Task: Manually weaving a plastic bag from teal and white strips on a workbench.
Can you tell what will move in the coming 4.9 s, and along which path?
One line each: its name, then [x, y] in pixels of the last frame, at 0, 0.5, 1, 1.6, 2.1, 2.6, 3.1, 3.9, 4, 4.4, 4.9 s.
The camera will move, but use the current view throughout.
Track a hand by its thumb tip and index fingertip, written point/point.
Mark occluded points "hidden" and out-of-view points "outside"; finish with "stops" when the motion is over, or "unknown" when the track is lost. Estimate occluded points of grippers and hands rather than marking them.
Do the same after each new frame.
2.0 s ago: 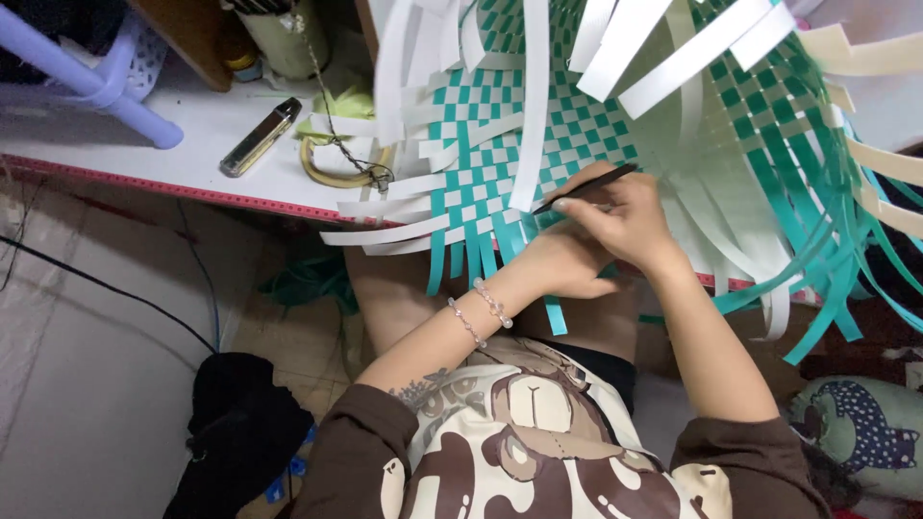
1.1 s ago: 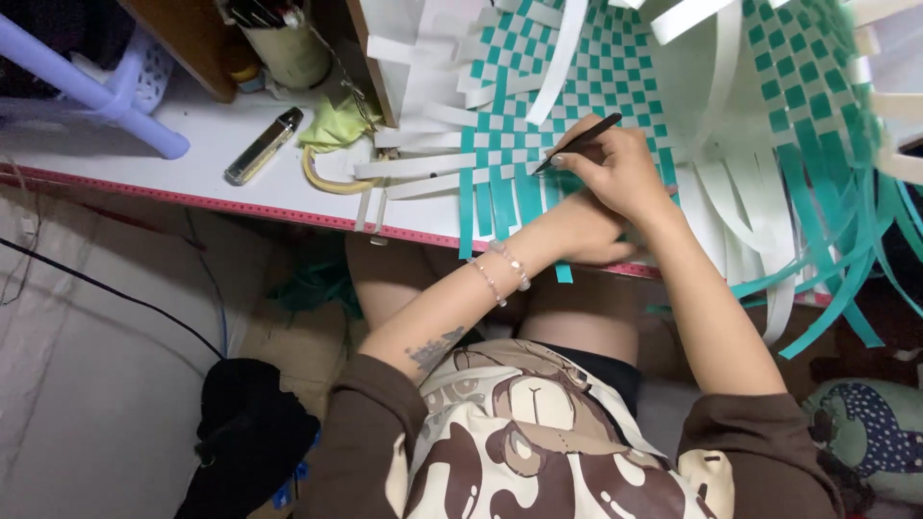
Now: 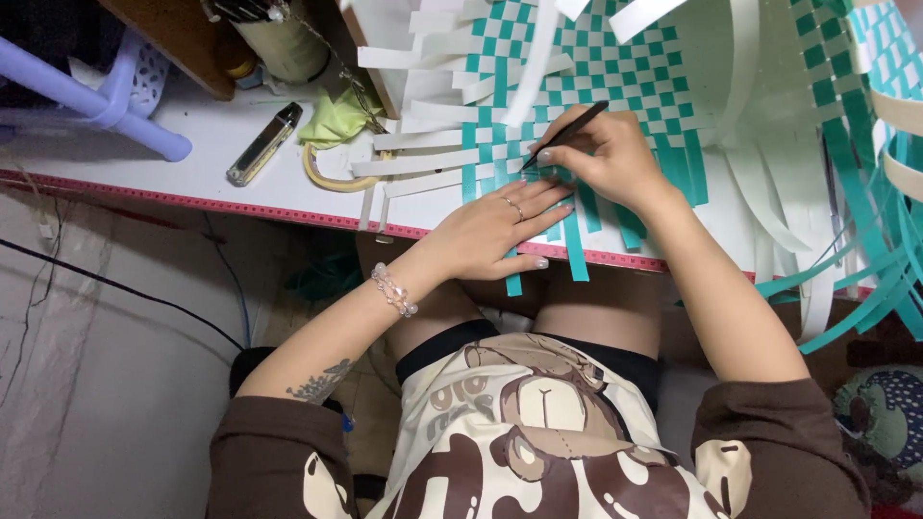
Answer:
black tweezers: [565, 136] [566, 123] [554, 131] [556, 100] [556, 104] [556, 109] [598, 103] [642, 95] [668, 90] [692, 170] [689, 165]
left hand: [546, 266]/[572, 208] [547, 257]/[572, 205] [550, 255]/[572, 201] [550, 254]/[571, 203] [551, 248]/[572, 199] [552, 251]/[572, 201] [552, 252]/[573, 202] [549, 252]/[574, 203] [549, 252]/[573, 203] [557, 205]/[568, 188] [563, 192]/[557, 160]
right hand: [540, 149]/[540, 139] [537, 144]/[538, 140] [529, 140]/[530, 140] [528, 113]/[527, 113] unknown

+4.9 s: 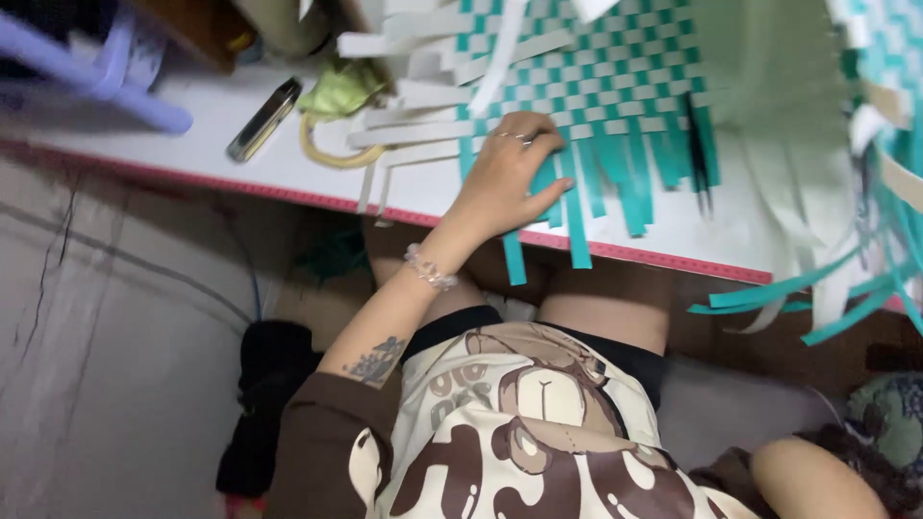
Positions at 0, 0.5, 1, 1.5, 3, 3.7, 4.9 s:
black tweezers: [697, 154] [697, 154] [697, 154] [730, 159] hidden hidden hidden
teal and white woven plastic bag: [714, 36] [714, 36] [714, 36] [714, 36] [714, 36] [714, 36] [741, 59]
left hand: [568, 179]/[563, 144] [569, 181]/[585, 136] [615, 179]/[655, 138] [641, 209]/[657, 162] [656, 218]/[675, 165] [652, 219]/[674, 166] [687, 210]/[672, 149]
right hand: [636, 214]/[632, 179] [639, 236]/[637, 207] [708, 266]/[716, 247] [737, 190]/[718, 166] [681, 210]/[676, 167] [694, 208]/[695, 162] [744, 204]/[765, 200]

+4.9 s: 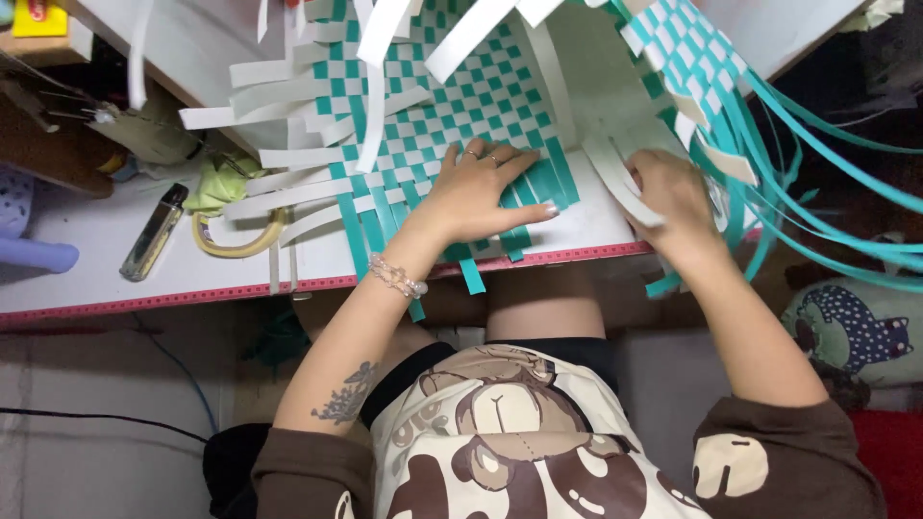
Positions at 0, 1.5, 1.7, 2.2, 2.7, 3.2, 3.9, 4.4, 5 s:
black tweezers: hidden hidden hidden hidden [827, 384] [814, 442] [669, 114] [636, 119] [634, 140]
teal and white woven plastic bag: [565, 75] [576, 82] [582, 83] [574, 86] stops
left hand: [556, 210]/[534, 162] [571, 209]/[612, 171] [575, 218]/[615, 175] [583, 224]/[610, 180] [613, 250]/[637, 197] [616, 260]/[644, 194] [601, 264]/[638, 209] [579, 217]/[599, 188] [581, 219]/[590, 204]
right hand: [613, 188]/[629, 180] [612, 313]/[614, 244] [634, 287]/[626, 252] [648, 344]/[657, 317] [804, 405]/[800, 372] [810, 477]/[782, 458] [668, 104]/[665, 109] [605, 145]/[615, 140] [605, 179]/[622, 164]

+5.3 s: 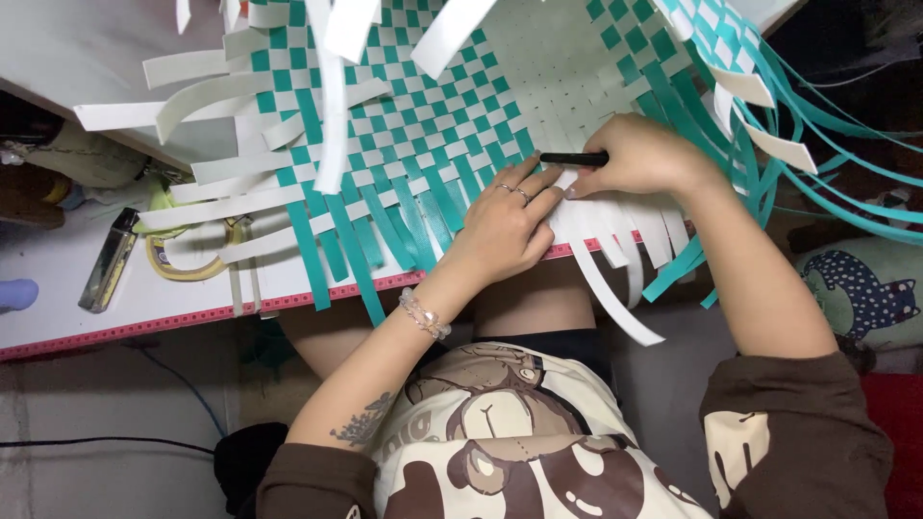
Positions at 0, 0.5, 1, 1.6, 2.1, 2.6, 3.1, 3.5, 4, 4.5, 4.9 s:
black tweezers: [583, 159] [596, 135] [592, 52] [572, 93] [593, 54] [588, 54] [571, 79] [581, 72] [577, 90] [588, 34] [595, 53]
right hand: [575, 185]/[598, 182] [580, 179]/[584, 171] [567, 60]/[570, 54] [555, 110]/[573, 115] [567, 76]/[579, 96] [565, 73]/[585, 98] [554, 99]/[560, 105] [558, 106]/[568, 107] [558, 105]/[565, 95] [560, 43]/[572, 49] [568, 57]/[583, 65]

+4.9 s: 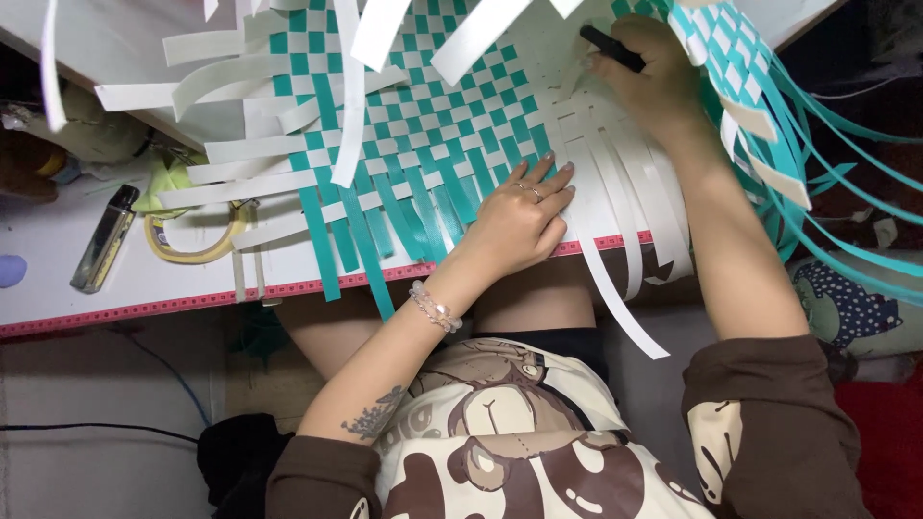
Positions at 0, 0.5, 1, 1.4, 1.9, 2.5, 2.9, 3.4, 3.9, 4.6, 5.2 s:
black tweezers: [617, 52] [589, 45] [579, 51] [625, 59] [628, 101] [607, 84] [598, 69] [617, 8] [618, 19] [598, 38] [633, 86]
right hand: [590, 55]/[605, 64] [571, 57]/[590, 72] [567, 63]/[584, 66] [615, 44]/[593, 71] [619, 87]/[612, 111] [579, 101]/[595, 103] [581, 75]/[591, 64] [594, 11]/[601, 25] [587, 20]/[589, 19] [570, 50]/[585, 49] [653, 62]/[632, 79]

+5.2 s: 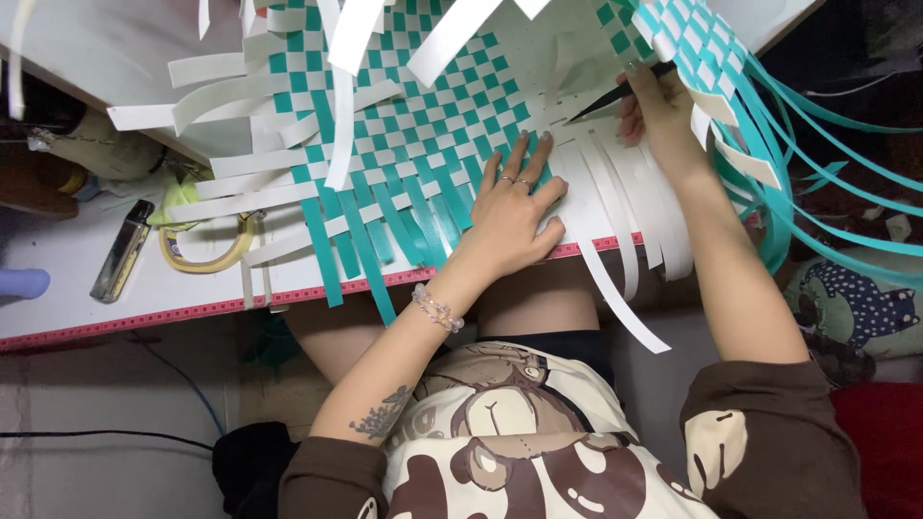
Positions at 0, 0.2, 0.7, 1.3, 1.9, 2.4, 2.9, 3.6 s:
black tweezers: [619, 92] [617, 98] [621, 100] [613, 98] [626, 96] [573, 51] [582, 39] [564, 67]
left hand: [555, 222]/[555, 200] [555, 222]/[555, 200] [554, 222]/[553, 202] [555, 223]/[552, 203] [553, 223]/[549, 204] [553, 222]/[549, 201] [551, 222]/[549, 201] [568, 167]/[549, 161]
right hand: [636, 68]/[618, 85] [635, 76]/[614, 91] [644, 76]/[618, 94] [624, 81]/[606, 98] [632, 82]/[624, 113] [534, 88]/[569, 91] [540, 70]/[568, 73] [552, 100]/[576, 118]

